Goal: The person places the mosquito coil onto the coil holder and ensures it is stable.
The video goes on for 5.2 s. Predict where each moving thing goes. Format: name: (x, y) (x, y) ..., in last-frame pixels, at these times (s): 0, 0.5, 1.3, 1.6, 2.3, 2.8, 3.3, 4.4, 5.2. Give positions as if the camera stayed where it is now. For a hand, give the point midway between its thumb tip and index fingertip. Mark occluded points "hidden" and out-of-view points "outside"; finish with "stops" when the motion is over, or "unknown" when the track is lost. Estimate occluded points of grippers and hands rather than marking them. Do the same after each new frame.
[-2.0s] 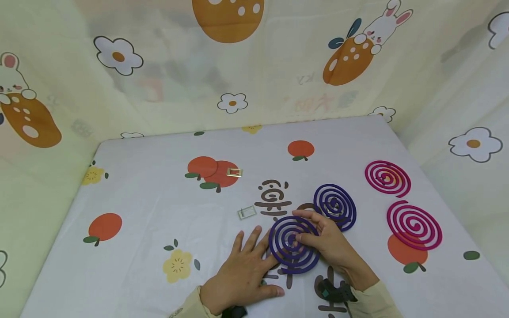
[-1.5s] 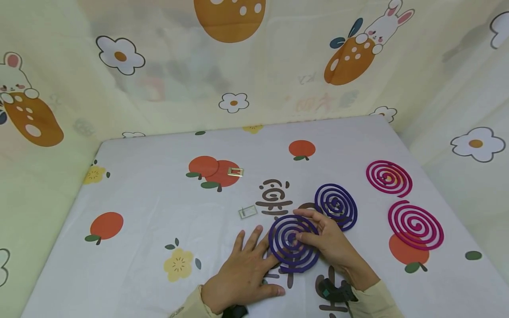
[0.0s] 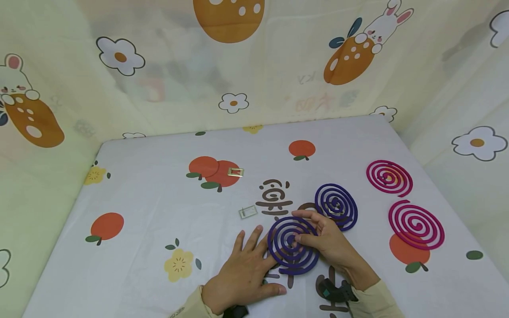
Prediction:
purple mosquito coil: (293, 245) (294, 246) (295, 244) (294, 245) (293, 245) (293, 245) (294, 246) (293, 234) (303, 196)
right hand: (300, 223) (300, 224) (300, 222) (299, 223) (297, 224) (298, 225) (299, 224) (299, 215) (310, 181)

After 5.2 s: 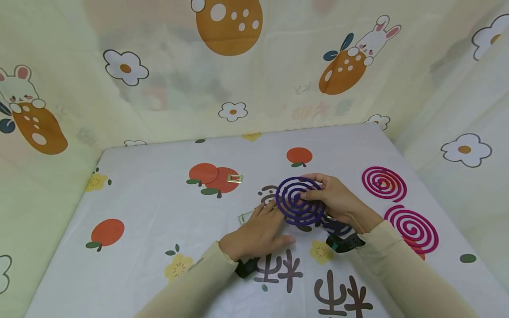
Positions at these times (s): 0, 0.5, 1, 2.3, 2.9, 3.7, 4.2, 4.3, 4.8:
purple mosquito coil: (301, 201) (305, 187) (309, 177) (309, 170) stops
left hand: (302, 216) (305, 202) (312, 192) unknown
right hand: (307, 185) (310, 176) (313, 167) (315, 159) (318, 162) (321, 159) (338, 142) (348, 144) (382, 165)

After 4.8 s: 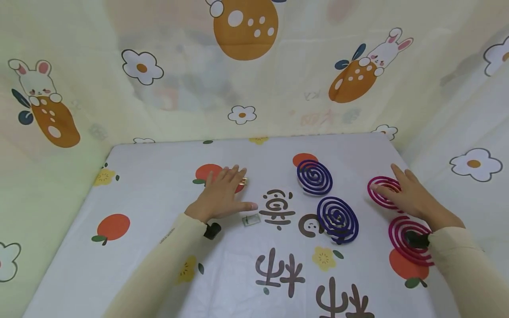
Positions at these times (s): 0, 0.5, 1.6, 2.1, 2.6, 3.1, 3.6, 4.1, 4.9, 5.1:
pink mosquito coil: (413, 240) (413, 240) hidden (395, 255) (373, 260) (350, 265) (305, 249) (288, 233) (268, 226) (265, 226)
silver metal coil holder: (251, 220) (251, 220) (255, 221) (257, 231) (261, 239) (260, 240) (262, 240) (263, 241) hidden hidden
left hand: (260, 185) (258, 210) (260, 217) (263, 228) (265, 235) (262, 240) (263, 249) (267, 255) (271, 257) (271, 258)
right hand: (389, 174) (414, 203) unknown

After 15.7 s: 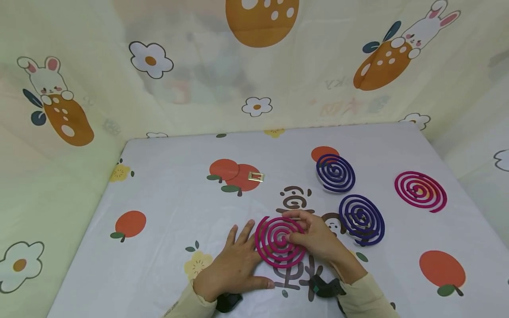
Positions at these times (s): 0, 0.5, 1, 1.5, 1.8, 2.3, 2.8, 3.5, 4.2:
pink mosquito coil: (281, 242) (282, 243) (283, 243) (284, 243) (283, 234) (283, 216) (283, 204) (284, 194) (284, 191)
left hand: (285, 258) (272, 242) (278, 244) (279, 242) (279, 234) (279, 217) (281, 206) (282, 197) (281, 195)
right hand: (291, 223) (291, 223) (299, 237) (301, 238) (300, 231) (300, 214) (300, 203) (299, 195) (301, 192)

